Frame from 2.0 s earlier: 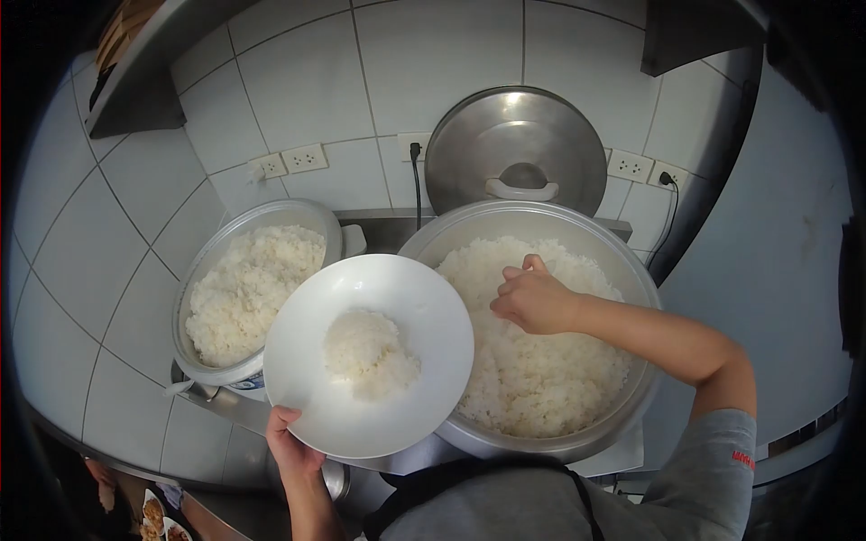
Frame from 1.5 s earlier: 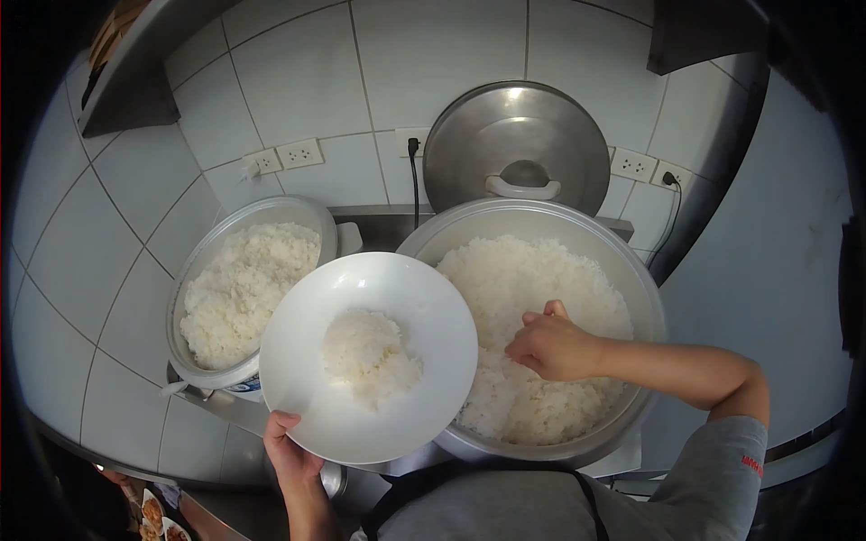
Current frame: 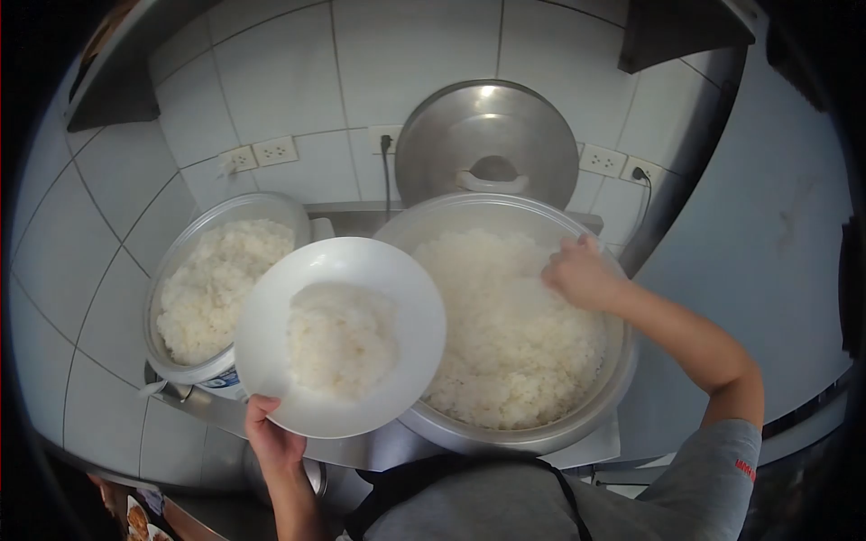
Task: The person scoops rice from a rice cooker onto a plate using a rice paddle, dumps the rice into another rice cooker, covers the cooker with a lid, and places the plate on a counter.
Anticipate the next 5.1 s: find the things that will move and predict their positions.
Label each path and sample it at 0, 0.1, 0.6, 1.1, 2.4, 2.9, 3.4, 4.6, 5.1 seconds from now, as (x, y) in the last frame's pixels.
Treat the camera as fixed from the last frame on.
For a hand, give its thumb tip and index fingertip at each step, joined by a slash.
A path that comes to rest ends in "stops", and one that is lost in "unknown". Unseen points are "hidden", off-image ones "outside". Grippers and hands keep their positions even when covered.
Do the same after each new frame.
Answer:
white plastic rice paddle: (541, 281) (539, 318) (557, 377) (551, 299) (490, 364) (518, 362) (388, 270) (426, 302) (472, 369)
left hand: (268, 399)/(279, 363) (270, 399)/(279, 364) (270, 398)/(280, 364) (278, 412)/(287, 374) (278, 396)/(286, 358) (279, 401)/(289, 361) (311, 407)/(307, 362) (273, 398)/(277, 357) (276, 401)/(278, 361)
right hand: (559, 284)/(556, 287) (556, 314)/(555, 320) (573, 380)/(573, 384) (574, 292)/(575, 297) (511, 356)/(511, 361) (544, 350)/(542, 355) (439, 293)/(417, 278) (449, 311)/(449, 315) (485, 359)/(490, 364)

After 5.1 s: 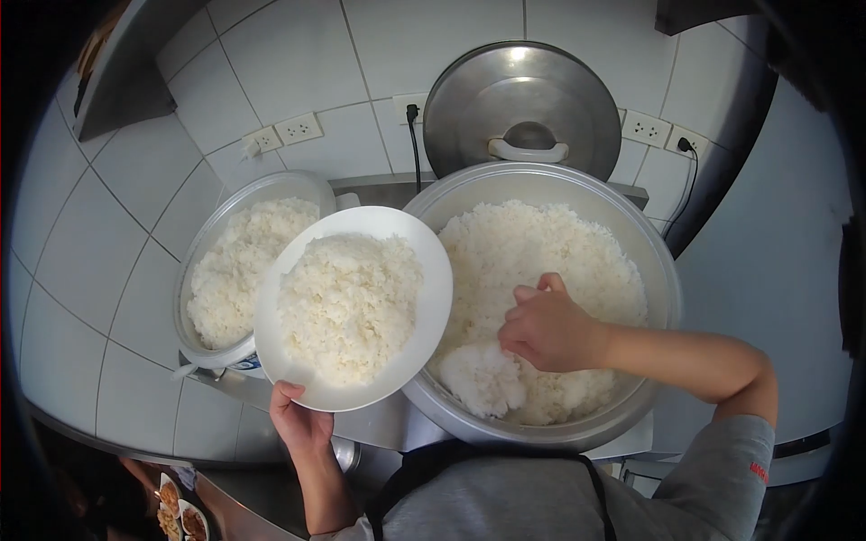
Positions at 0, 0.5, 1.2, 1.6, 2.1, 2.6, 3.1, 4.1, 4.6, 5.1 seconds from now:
white round plate: (353, 308) (370, 329) (384, 339) (381, 336) (382, 337) (382, 337) (380, 337) (376, 339) (369, 325) (371, 325)
white plastic rice paddle: (501, 358) (559, 251) (498, 194) (552, 191) (569, 294) (586, 367) (569, 231) (543, 208) (532, 273) (544, 361)
left hand: (295, 388)/(298, 347) (311, 408)/(316, 364) (310, 412)/(320, 367) (307, 411)/(319, 365) (306, 411)/(317, 368) (305, 412)/(318, 369) (310, 413)/(319, 367) (303, 412)/(312, 367) (299, 401)/(309, 361) (303, 400)/(311, 376)
right hand: (515, 348)/(521, 354) (588, 253)/(589, 260) (546, 209)/(528, 203) (571, 200)/(570, 198) (591, 291)/(592, 292) (609, 376)/(609, 380) (602, 248)/(609, 256) (574, 213)/(560, 207) (554, 276)/(553, 280) (557, 361)/(567, 364)

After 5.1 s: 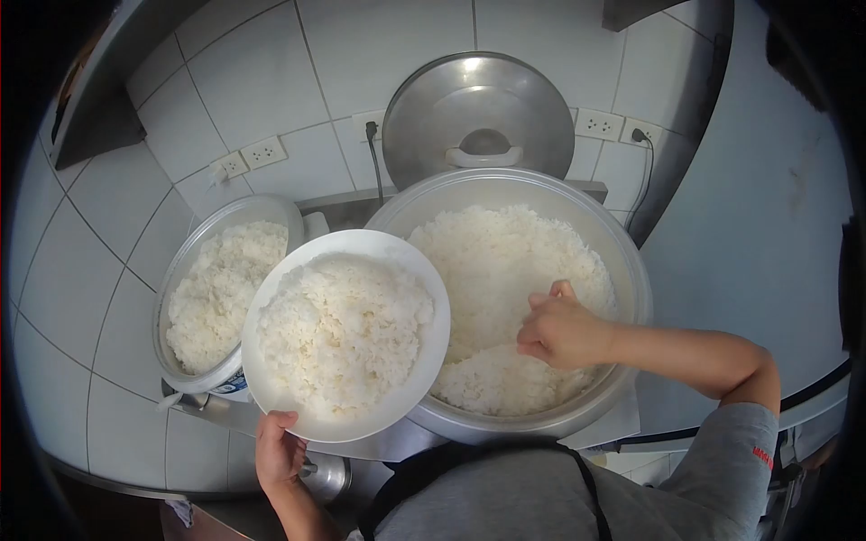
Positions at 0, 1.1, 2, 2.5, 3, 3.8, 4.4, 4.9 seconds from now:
white round plate: (345, 335) (340, 338) (149, 290) (152, 260) (119, 240) (112, 312) (113, 345) (118, 357)
white plastic rice paddle: (516, 353) (368, 281) (168, 214) (168, 246) (180, 246) (173, 303) (187, 267) (163, 262)
left hand: (286, 412)/(292, 390) (294, 415)/(304, 374) (125, 335)/(135, 301) (124, 267)/(137, 240) (92, 239)/(102, 208) (90, 354)/(89, 338) (98, 390)/(97, 373) (105, 402)/(103, 387)
right hand: (528, 352)/(538, 354) (431, 330)/(403, 304) (192, 209)/(176, 201) (184, 248)/(185, 245) (194, 242)/(189, 237) (188, 332)/(182, 306) (197, 265)/(204, 264) (168, 257)/(174, 258)

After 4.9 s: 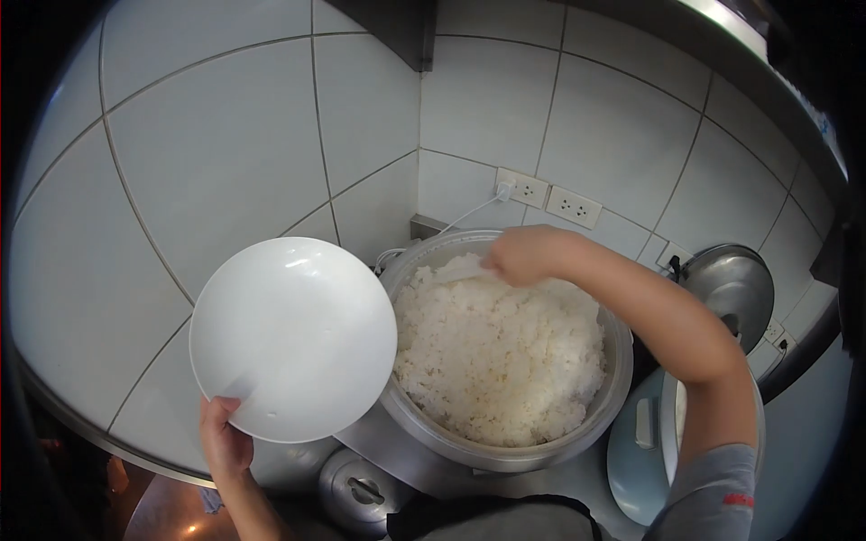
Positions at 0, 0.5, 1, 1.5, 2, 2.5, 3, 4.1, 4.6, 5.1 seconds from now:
white round plate: (294, 339) (298, 347) (295, 362) (308, 363) (313, 356) (306, 366) (304, 366) (345, 387) (595, 452) (686, 486)
white plastic rice paddle: (475, 266) (480, 294) (503, 270) (602, 317) (551, 354) (505, 352) (581, 376) (705, 300) (718, 361) (716, 332)
left hand: (231, 400)/(226, 362) (234, 412)/(231, 375) (227, 428)/(225, 388) (234, 429)/(233, 387) (241, 423)/(240, 385) (235, 434)/(234, 395) (235, 430)/(236, 396) (288, 477)/(270, 431) (524, 540)/(526, 499) (646, 533)/(640, 495)
right hand: (503, 272)/(495, 273) (510, 283)/(500, 286) (536, 268)/(529, 268) (631, 340)/(623, 323) (594, 384)/(570, 355) (549, 378)/(530, 352) (627, 398)/(604, 375) (721, 326)/(709, 310) (731, 368)/(727, 363) (726, 337)/(724, 321)

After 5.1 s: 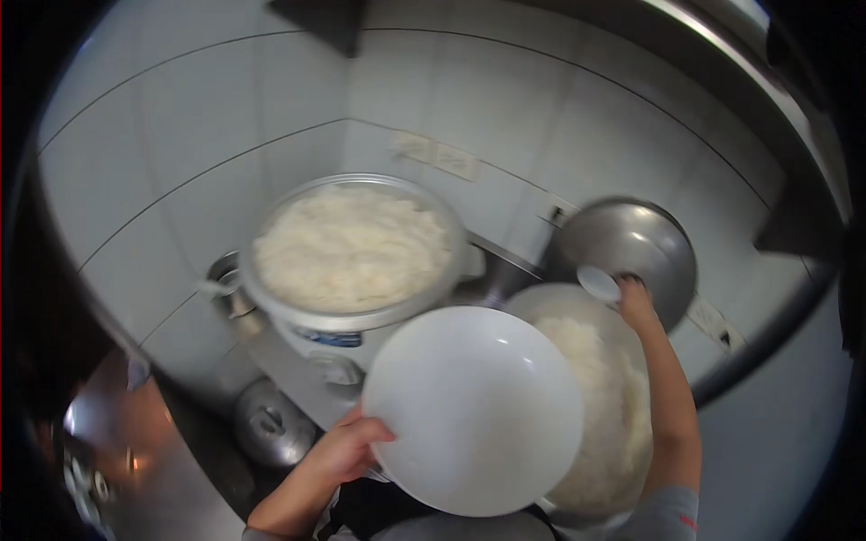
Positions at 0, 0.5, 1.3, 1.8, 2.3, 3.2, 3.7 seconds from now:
white round plate: (472, 410) (473, 410) (267, 332) (141, 340) (158, 317) (95, 434) (91, 428)
white plastic rice paddle: (606, 289) (617, 291) (626, 166) (319, 170) (324, 185) (334, 187) (325, 185)
stainless steel rice cooker lid: (621, 269) (636, 275) (585, 211) (343, 227) (343, 237) (348, 223) (317, 216)
left hand: (389, 435)/(406, 395) (392, 440)/(398, 391) (206, 404)/(207, 364) (129, 404)/(124, 385) (140, 374)/(138, 358) (107, 453)/(102, 462) (104, 444)/(99, 455)
right hand: (620, 297)/(617, 278) (633, 302)/(633, 291) (622, 181)/(627, 176) (325, 178)/(333, 173) (336, 189)/(339, 182) (358, 188)/(347, 174) (333, 186)/(339, 174)

